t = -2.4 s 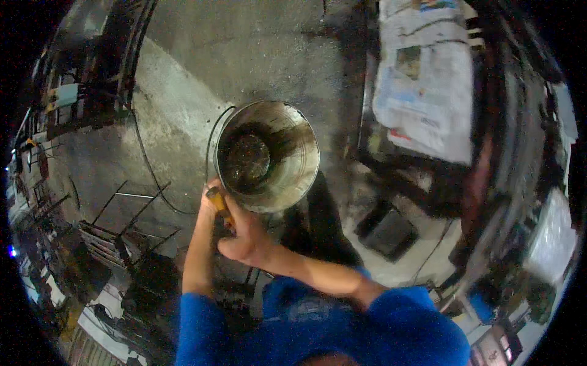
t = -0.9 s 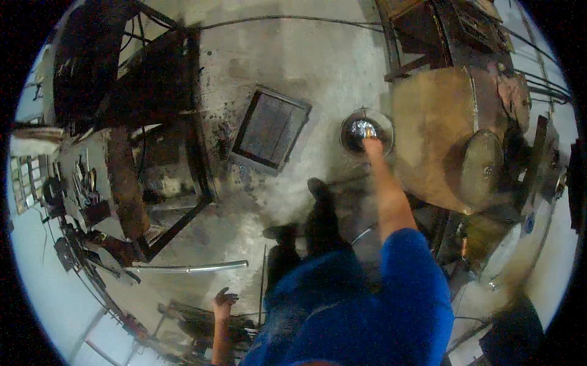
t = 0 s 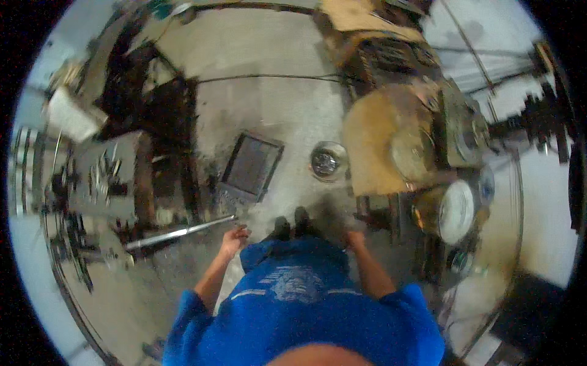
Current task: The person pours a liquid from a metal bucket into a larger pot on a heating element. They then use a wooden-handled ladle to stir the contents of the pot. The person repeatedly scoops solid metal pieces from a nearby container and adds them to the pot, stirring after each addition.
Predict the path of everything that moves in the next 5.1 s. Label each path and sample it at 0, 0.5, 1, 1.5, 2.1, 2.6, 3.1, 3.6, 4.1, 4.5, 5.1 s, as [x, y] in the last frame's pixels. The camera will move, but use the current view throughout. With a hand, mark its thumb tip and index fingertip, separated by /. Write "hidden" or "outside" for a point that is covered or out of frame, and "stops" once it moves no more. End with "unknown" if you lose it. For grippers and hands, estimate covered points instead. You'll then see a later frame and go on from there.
deep rusty rectangular bin: hidden hidden [266, 364] [266, 364] [268, 363] outside [262, 360] [260, 358] outside stops
left hand: [242, 242]/[244, 230] [224, 280]/[214, 273] [327, 286]/[323, 285] [315, 328]/[313, 325] [301, 350]/[309, 354] [297, 361]/[303, 363] [289, 348]/[299, 351] [326, 317]/[330, 317] [370, 299]/[375, 298] [401, 280]/[407, 280] [443, 243]/[442, 239]
right hand: [343, 237]/[347, 236] [298, 176]/[300, 180] [279, 171]/[282, 170] [237, 239]/[237, 237] [230, 354]/[231, 353] outside/[223, 364] [222, 349]/[223, 350] [233, 362]/[229, 365] [358, 345]/[366, 345] [384, 325]/[390, 320] [419, 323]/[421, 319]

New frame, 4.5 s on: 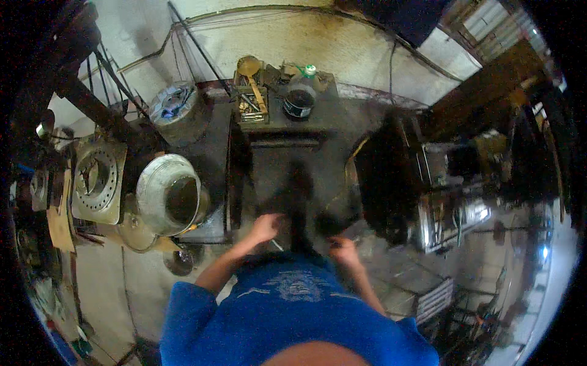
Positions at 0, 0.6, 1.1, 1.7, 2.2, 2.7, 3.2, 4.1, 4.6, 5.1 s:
wooden-handled strainer ladle: [251, 75] [251, 75] [251, 75] [247, 51] [421, 95] [491, 293] [411, 289] [449, 253] [438, 240] [449, 230]
bunch of small metal pieces: hidden hidden hidden hidden [441, 171] [441, 171] [441, 171] [441, 171] [451, 181] [464, 195]
left hand: [277, 227]/[282, 216] [265, 146]/[262, 145] [257, 119]/[251, 123] [253, 87]/[251, 87] [353, 136]/[354, 132] [414, 209]/[425, 210] [453, 163]/[456, 165] [435, 183]/[438, 186] [435, 181]/[439, 186] [459, 194]/[466, 200]
right hand: [330, 251]/[330, 240] [352, 191]/[353, 182] [365, 177]/[365, 174] [365, 174]/[365, 170] [399, 143]/[406, 123] [448, 270]/[445, 268] [359, 301]/[356, 301] [428, 239]/[410, 233] [425, 220]/[411, 221] [438, 226]/[419, 213]

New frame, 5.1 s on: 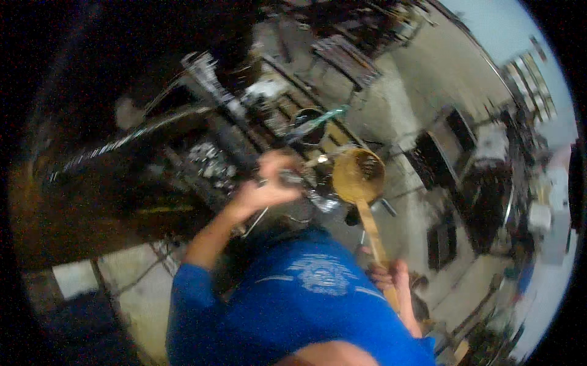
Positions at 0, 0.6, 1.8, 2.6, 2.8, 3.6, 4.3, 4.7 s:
wooden-handled strainer ladle: [361, 192] [350, 194] [348, 198] [351, 194] [354, 195] [349, 194] [347, 195] [352, 193]
bunch of small metal pieces: [289, 177] [340, 178] [339, 175] [339, 177] [347, 178] stops
left hand: [294, 190]/[291, 166] [216, 157]/[214, 150] [220, 145]/[213, 138] [270, 171]/[265, 155] [335, 183]/[338, 170] [217, 182]/[217, 175] [217, 174]/[215, 164] [269, 188]/[266, 171]

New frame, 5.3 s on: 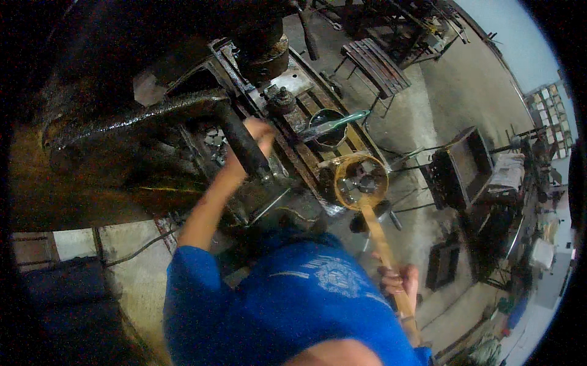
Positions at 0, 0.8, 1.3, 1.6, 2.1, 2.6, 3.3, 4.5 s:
left hand: [273, 143]/[271, 134] [230, 161]/[234, 156] [247, 162]/[240, 154] [247, 165]/[245, 157] [272, 162]/[268, 152] [349, 181]/[354, 168] [233, 176]/[237, 175] [227, 162]/[229, 155]

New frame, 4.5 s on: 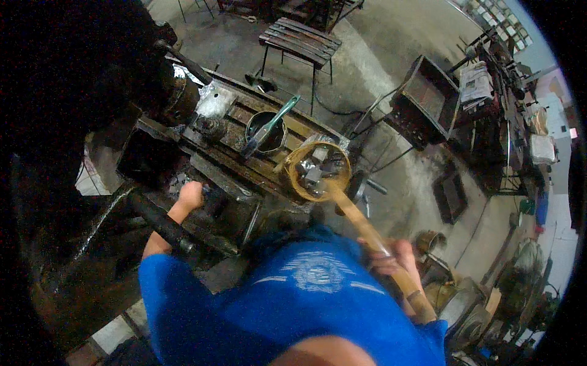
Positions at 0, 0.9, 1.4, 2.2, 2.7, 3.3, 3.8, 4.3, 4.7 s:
large metal bucket: [456, 307] [456, 307] [456, 307] [456, 307] [439, 298] [435, 311] stops
wooden-handled strainer ladle: [329, 186] [331, 198] [398, 226] [474, 291] [434, 306] [421, 308] [421, 310] [418, 301] [424, 305]
bunch of small metal pieces: [317, 171] [337, 173] [398, 205] [483, 284] [442, 301] [430, 305] [429, 306] [427, 300] [433, 304]
left hand: [199, 199]/[198, 191] [335, 174]/[328, 157] [328, 229]/[322, 209] [427, 238]/[431, 237] [447, 275]/[449, 269] [444, 294]/[446, 293] [442, 291]/[447, 293] [442, 289]/[447, 292] [443, 286]/[448, 289]
right hand: [401, 241]/[362, 240] [381, 266]/[357, 253] [428, 311]/[398, 288] [441, 333]/[443, 315] [417, 324]/[419, 316] [404, 319]/[404, 312] [407, 332]/[404, 324] [401, 312]/[401, 308] [409, 312]/[408, 306]

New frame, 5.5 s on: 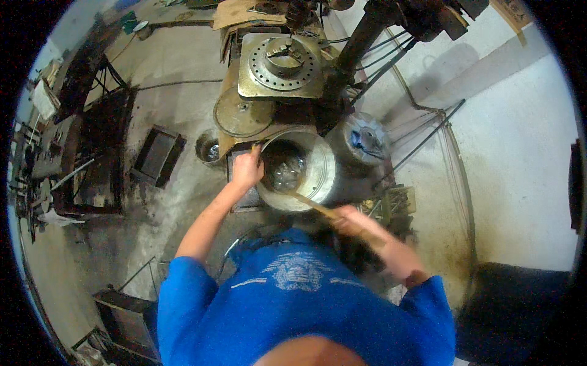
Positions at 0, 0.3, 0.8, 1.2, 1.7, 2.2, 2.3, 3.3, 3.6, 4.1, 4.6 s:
large metal bucket: [295, 170] [294, 170] [287, 167] [287, 164] [292, 168] [287, 168] [289, 169] [286, 170] [284, 168] [277, 162] [277, 166]
wooden-handled strainer ladle: [295, 190] [308, 176] [289, 191] [287, 186] [303, 177] [298, 188] [301, 183] [301, 184] [297, 183] [290, 172] [288, 189]
bunch of small metal pieces: [286, 173] [289, 169] [281, 171] [277, 171] [288, 166] [285, 170] [287, 169] [285, 171] [284, 168] [278, 156] [276, 173]
left hand: [261, 162]/[260, 147] [258, 167]/[255, 150] [253, 164]/[250, 152] [251, 160]/[249, 147] [257, 164]/[255, 148] [253, 164]/[250, 148] [257, 166]/[253, 149] [253, 167]/[249, 152] [254, 164]/[249, 148] stops
right hand: [336, 211]/[329, 215] [350, 196]/[351, 200] [320, 219]/[315, 218] [331, 213]/[324, 216] [334, 212]/[337, 215] [332, 207]/[326, 212] [326, 217]/[327, 221] [338, 205]/[332, 209] [331, 209]/[328, 213] [323, 212]/[316, 208] [328, 208]/[320, 212]

